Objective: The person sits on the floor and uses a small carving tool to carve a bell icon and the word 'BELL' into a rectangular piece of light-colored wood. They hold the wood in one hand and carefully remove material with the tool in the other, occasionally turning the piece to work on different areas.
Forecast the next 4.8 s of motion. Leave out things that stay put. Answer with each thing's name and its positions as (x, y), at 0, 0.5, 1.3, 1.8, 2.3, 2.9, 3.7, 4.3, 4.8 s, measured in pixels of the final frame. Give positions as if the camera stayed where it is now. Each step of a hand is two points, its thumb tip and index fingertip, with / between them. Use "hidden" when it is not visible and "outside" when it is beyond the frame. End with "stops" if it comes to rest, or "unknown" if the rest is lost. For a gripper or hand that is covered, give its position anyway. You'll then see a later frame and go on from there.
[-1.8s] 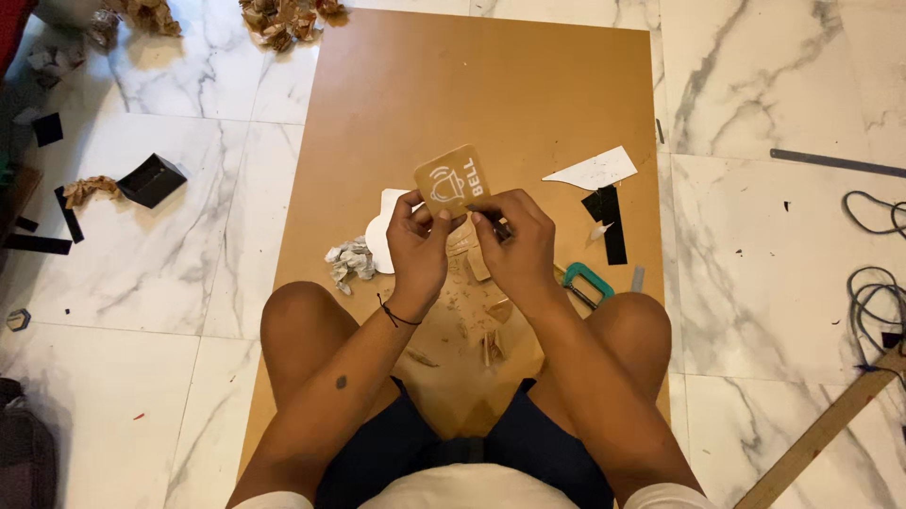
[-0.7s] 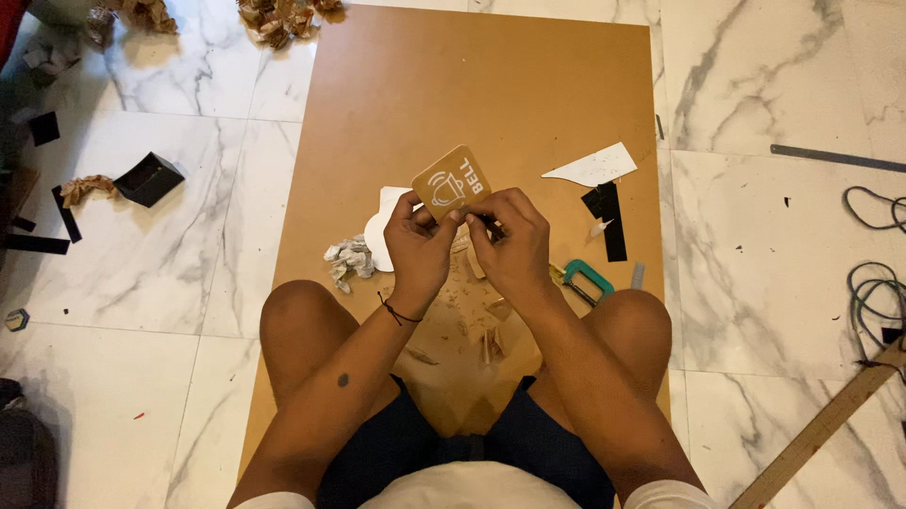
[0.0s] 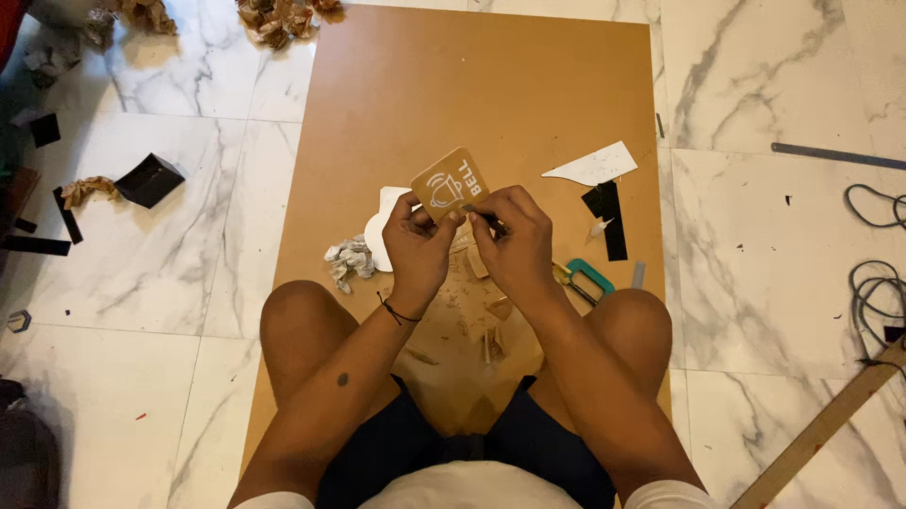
clear square plaque with bell icon and BELL text: (449, 185) (449, 188) (447, 188) (445, 182) (469, 188) (468, 201) (477, 209) stops
thin yellow-handled carving knife: (495, 225) (492, 227) (500, 229) (517, 217) (503, 256) (506, 226) stops
left hand: (454, 214)/(437, 193) (456, 214)/(437, 193) (460, 212)/(439, 193) (441, 211)/(427, 178) (451, 210)/(437, 176) (450, 209)/(443, 177) (459, 216)/(462, 188) stops
right hand: (475, 215)/(473, 212) (470, 219)/(468, 215) (472, 217)/(471, 214) (494, 202)/(492, 194) (488, 200)/(497, 199) (483, 208)/(483, 185) (477, 210)/(478, 212) stops

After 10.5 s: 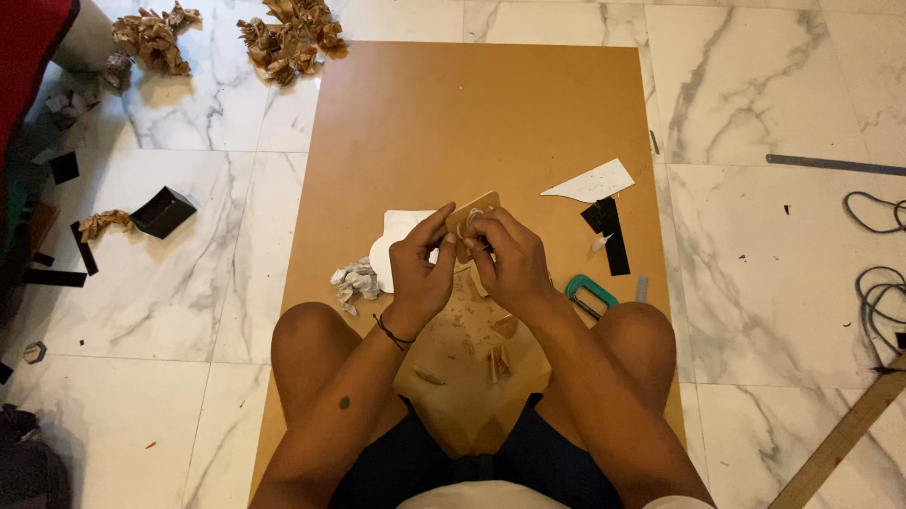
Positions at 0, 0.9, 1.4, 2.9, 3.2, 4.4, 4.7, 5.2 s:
clear square plaque with bell icon and BELL text: (474, 223) (459, 211) stops
thin yellow-handled carving knife: (490, 252) (512, 242) (497, 249) stops
left hand: (449, 238)/(454, 205) (437, 229)/(423, 199) (455, 231)/(446, 216) stops
right hand: (468, 235)/(471, 237) (500, 221)/(486, 193) (473, 228)/(468, 224) stops

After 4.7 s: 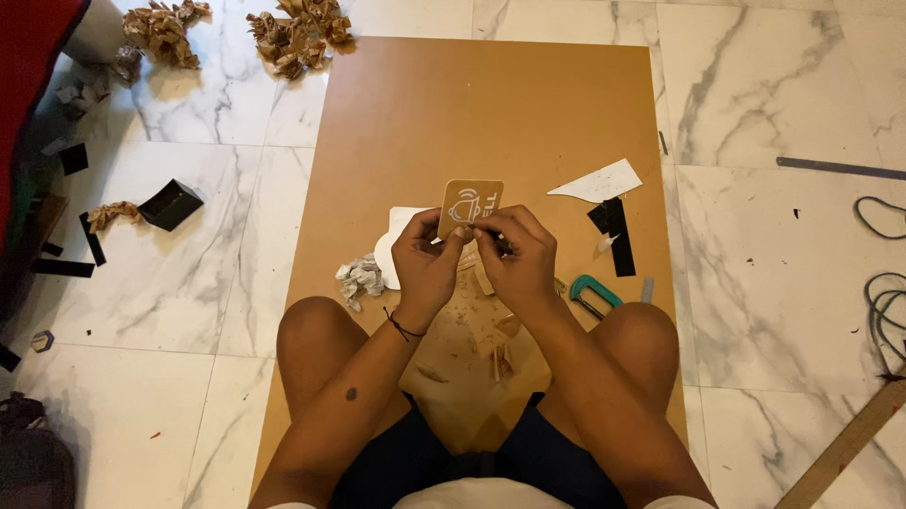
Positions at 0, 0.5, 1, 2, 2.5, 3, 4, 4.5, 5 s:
clear square plaque with bell icon and BELL text: (470, 208) (471, 208) (473, 210) (472, 209) (477, 208) (476, 204) (476, 207) (461, 213) (405, 146)
thin yellow-handled carving knife: (504, 246) (505, 246) (505, 246) (502, 249) (503, 249) (507, 240) (503, 237) (550, 254) (698, 201)
left hand: (460, 227)/(451, 214) (460, 228)/(451, 212) (461, 229)/(453, 215) (464, 229)/(453, 215) (466, 229)/(455, 211) (460, 223)/(462, 207) (447, 218)/(461, 205) (430, 200)/(438, 187) (393, 150)/(405, 132)
right hand: (479, 228)/(474, 225) (478, 229)/(475, 225) (478, 231)/(475, 228) (479, 231)/(475, 226) (478, 230)/(476, 226) (481, 225)/(479, 221) (485, 226)/(484, 228) (538, 212)/(539, 201) (723, 194)/(761, 157)

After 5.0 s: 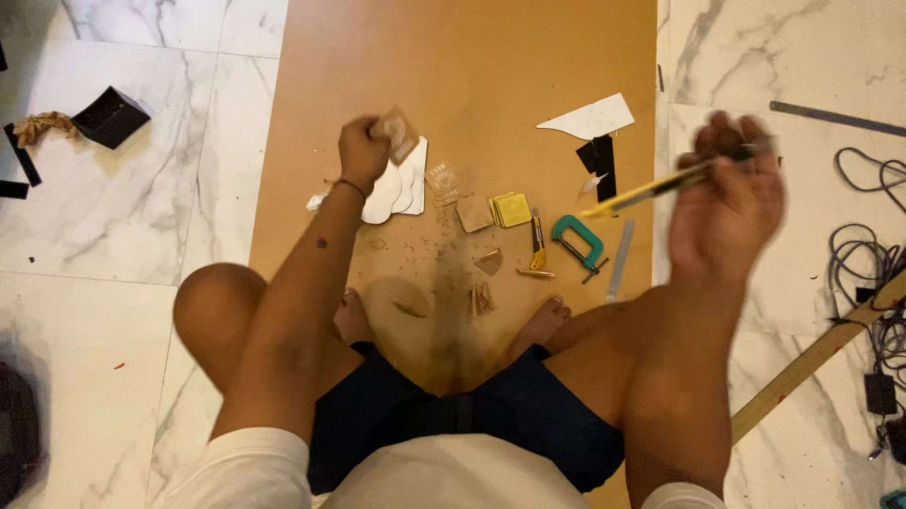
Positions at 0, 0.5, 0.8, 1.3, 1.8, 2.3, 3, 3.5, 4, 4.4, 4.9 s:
clear square plaque with bell icon and BELL text: (395, 134) (387, 171) (397, 137) (398, 110) (398, 110) (398, 110) hidden hidden hidden hidden hidden
thin yellow-handled carving knife: (677, 180) (749, 251) (754, 318) (711, 267) (661, 206) (543, 136) (516, 197) (506, 202) (509, 200) stops
white square piece with red-printed brown backing paper: (474, 212) (474, 212) (474, 212) (432, 119) (437, 119) (472, 39) (451, 121) (448, 116) (450, 124) (460, 127) (460, 128)
left hand: (382, 142)/(393, 125) (371, 170)/(373, 158) (374, 146)/(379, 129) (452, 185)/(436, 142) (445, 181)/(432, 133) (459, 104)/(476, 75) (469, 180)/(448, 155) (466, 188)/(442, 162) (469, 188)/(454, 168) (472, 186)/(459, 169) (476, 187)/(463, 170)
right hand: (699, 172)/(733, 136) (831, 214)/(832, 198) (839, 311)/(823, 295) unknown

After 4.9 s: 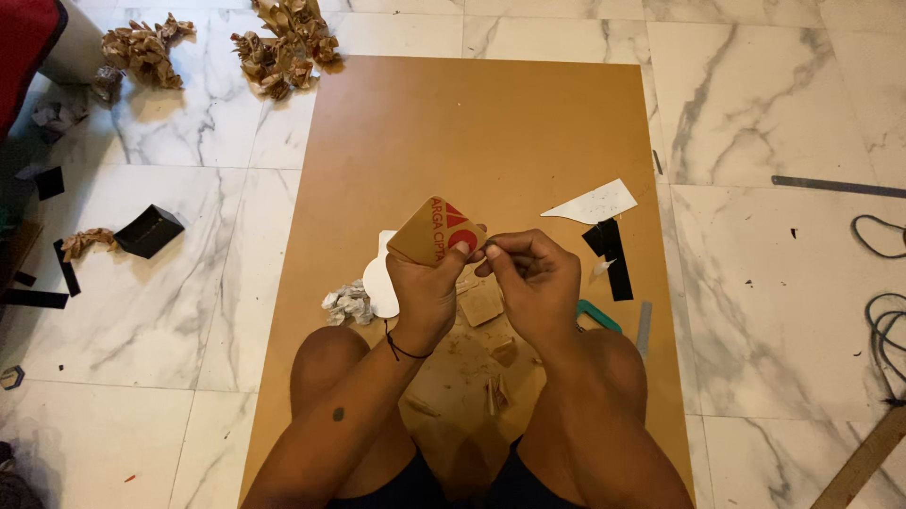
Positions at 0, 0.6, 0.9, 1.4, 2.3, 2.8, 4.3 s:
thin yellow-handled carving knife: (515, 264) (522, 259) (522, 260) (522, 254) (490, 264) (515, 266) (528, 304)
white square piece with red-printed brown backing paper: (436, 233) (442, 233) (452, 239) (454, 246) (441, 241) (443, 234) (429, 233)
left hand: (473, 242)/(458, 222) (472, 235)/(463, 220) (477, 241)/(476, 217) (427, 272)/(473, 212) (396, 251)/(458, 199) (400, 245)/(456, 193) (380, 213)/(455, 190)
right hand: (492, 245)/(490, 246) (500, 235)/(492, 234) (493, 233)/(498, 227) (502, 228)/(497, 233) (472, 247)/(468, 254) (470, 248)/(477, 241) (438, 281)/(435, 287)

